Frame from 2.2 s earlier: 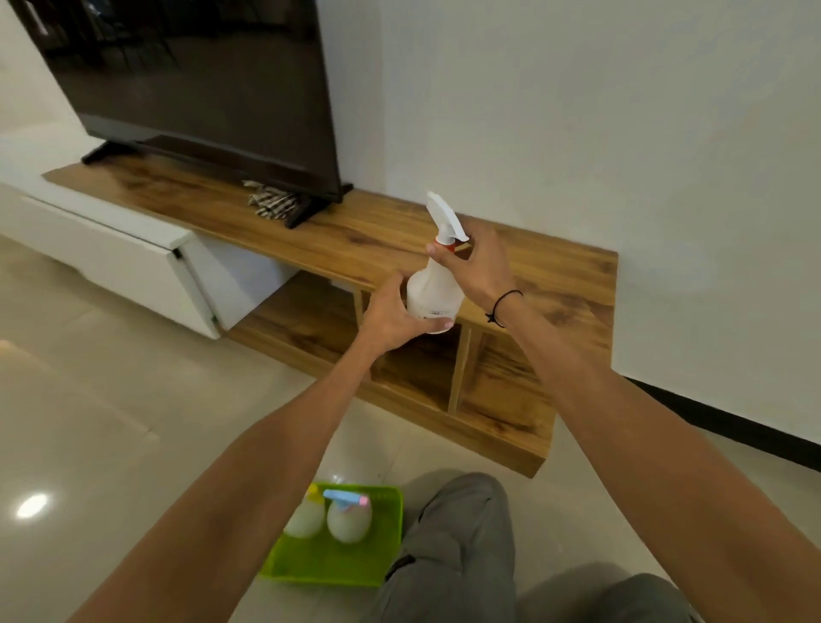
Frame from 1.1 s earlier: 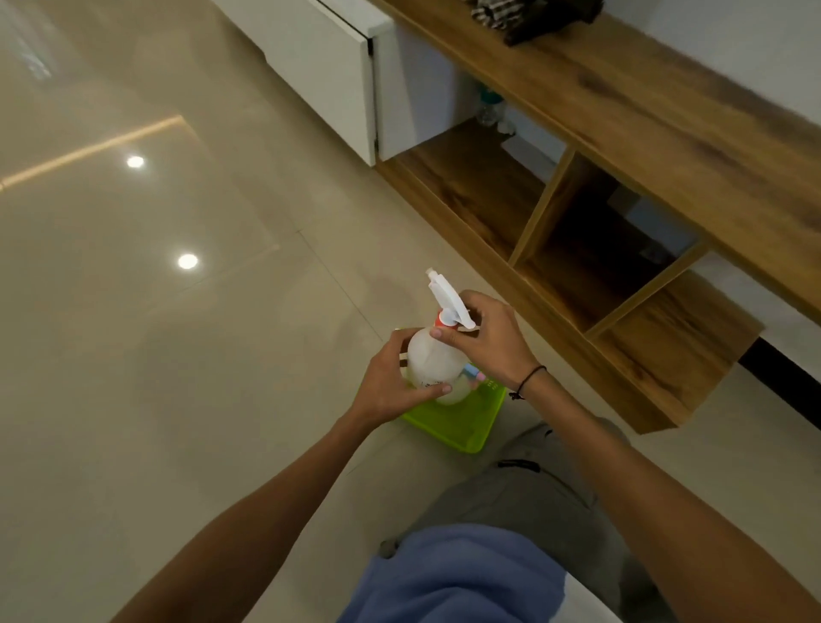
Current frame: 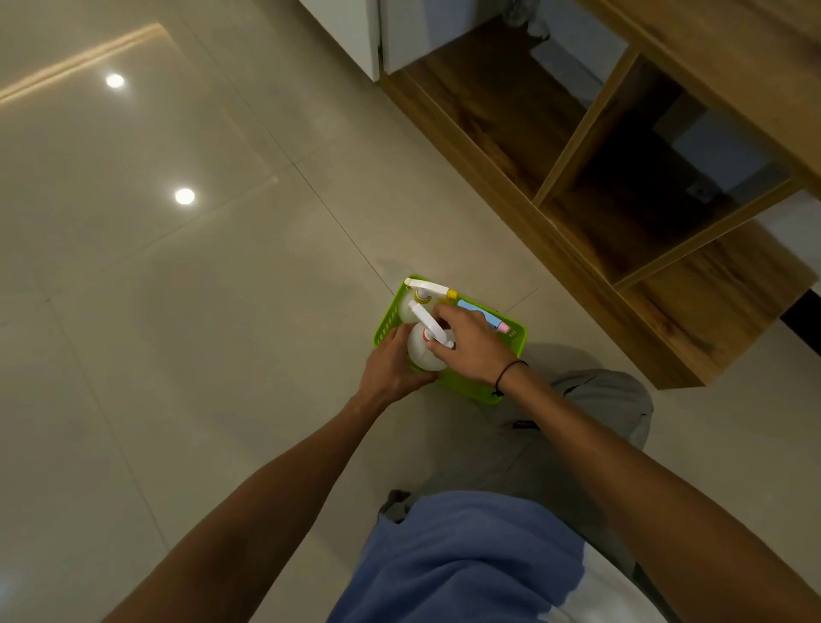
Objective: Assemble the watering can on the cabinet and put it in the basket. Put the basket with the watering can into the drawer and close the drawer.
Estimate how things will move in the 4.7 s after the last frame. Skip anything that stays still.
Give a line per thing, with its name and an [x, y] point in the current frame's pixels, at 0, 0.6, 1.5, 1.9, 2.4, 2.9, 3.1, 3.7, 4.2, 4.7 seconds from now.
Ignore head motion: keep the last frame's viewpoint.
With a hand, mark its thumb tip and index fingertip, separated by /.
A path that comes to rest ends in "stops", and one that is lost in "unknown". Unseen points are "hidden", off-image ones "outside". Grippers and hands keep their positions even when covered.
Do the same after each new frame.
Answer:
white spray bottle with red collar: [428, 344] [479, 360] [487, 370] [491, 370] [484, 369] [466, 354] [453, 341] [429, 297] [399, 233] [366, 166]
green plastic basket: [449, 340] [449, 340] [449, 340] [449, 340] [448, 340] [438, 324] [429, 307] [413, 253] [389, 191] [354, 134]
left hand: [445, 374]/[421, 328] [481, 394]/[461, 343] [462, 379]/[450, 350] [413, 339]/[403, 337] [398, 345]/[391, 343] [374, 322]/[388, 322] [359, 302]/[371, 302] [321, 225]/[330, 236] [295, 147]/[309, 156] [285, 109]/[288, 99]
right hand: [429, 332]/[441, 334] [486, 348]/[490, 342] [501, 377]/[495, 367] [503, 335]/[507, 319] [490, 329]/[491, 315] [500, 314]/[494, 313] [496, 307]/[492, 302] [480, 265]/[475, 261] [469, 209]/[448, 200] [429, 141]/[410, 140]

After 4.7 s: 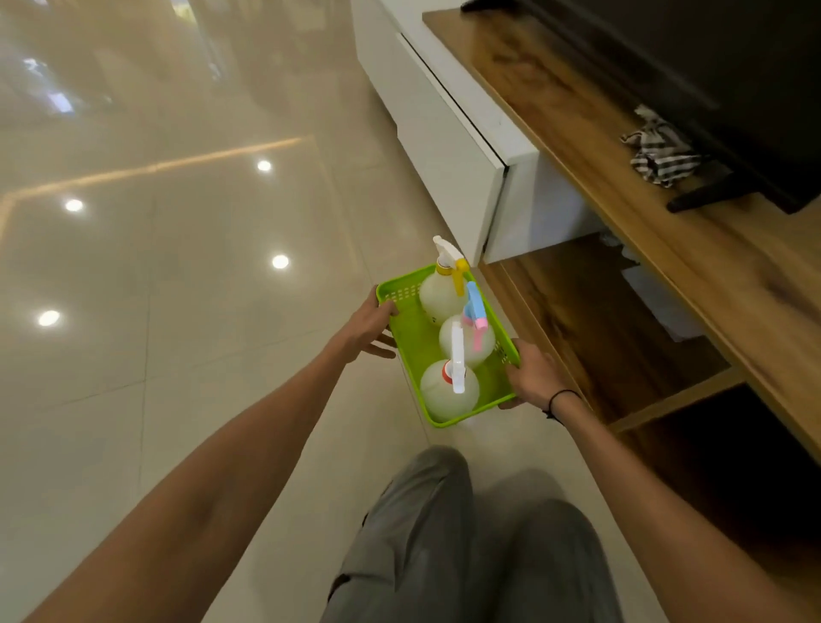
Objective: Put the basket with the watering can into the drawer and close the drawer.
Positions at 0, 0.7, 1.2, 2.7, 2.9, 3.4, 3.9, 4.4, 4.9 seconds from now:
white spray bottle with red collar: [450, 384] [430, 219] [431, 128] [511, 84] [511, 86] [512, 87] [512, 88] [485, 93] [424, 112]
green plastic basket: [446, 344] [443, 148] [451, 37] outside outside outside outside outside outside
white cabinet drawer: [446, 157] [446, 157] [446, 157] [446, 157] [446, 157] [434, 146] [433, 151] [419, 151] [417, 153]
left hand: [393, 311]/[398, 298] [367, 157]/[371, 152] [383, 80]/[373, 92] [467, 102]/[458, 97] [493, 165]/[464, 139] [513, 164]/[479, 127] [481, 169]/[443, 127] [439, 179]/[406, 143] [416, 184]/[381, 149]
right hand: [513, 367]/[495, 360] [498, 211]/[473, 194] [500, 126]/[474, 113] [567, 89]/[547, 79] [568, 93]/[550, 83] [567, 91]/[549, 86] [567, 92]/[548, 89] [545, 100]/[524, 94] [482, 111]/[464, 114]

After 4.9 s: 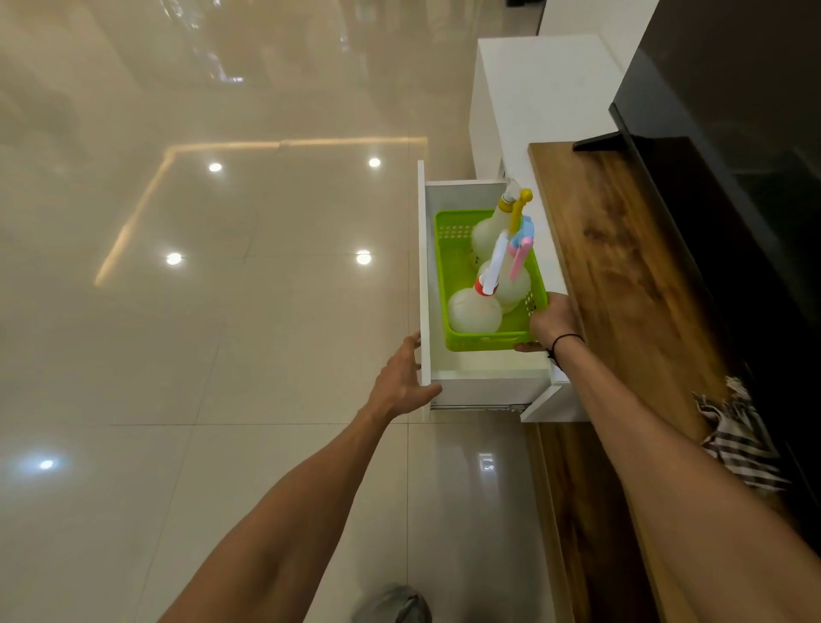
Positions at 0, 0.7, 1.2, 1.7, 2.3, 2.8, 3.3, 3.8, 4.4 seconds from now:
white spray bottle with red collar: [477, 304] [438, 316] [428, 324] [436, 338] [447, 338] [447, 338] [447, 338] hidden hidden
green plastic basket: [490, 281] [442, 285] [426, 294] [439, 301] [483, 303] [483, 303] [483, 303] [483, 303] hidden
white cabinet drawer: [480, 290] [457, 290] [456, 288] [456, 288] [456, 288] [473, 284] [489, 278] [499, 273] [507, 268]
left hand: [443, 389]/[423, 332] [398, 386]/[384, 330] [388, 388]/[376, 332] [392, 388]/[382, 333] [406, 389]/[394, 334] [449, 409]/[429, 356] [490, 414]/[470, 357] [533, 411]/[512, 362] [551, 413]/[533, 363]
right hand: [540, 318]/[522, 310] [498, 320]/[486, 324] [482, 332]/[472, 334] [482, 349]/[482, 340] [477, 339]/[473, 332] [450, 347]/[425, 327] [467, 364]/[466, 345] [503, 361]/[500, 346] [531, 368]/[529, 354]

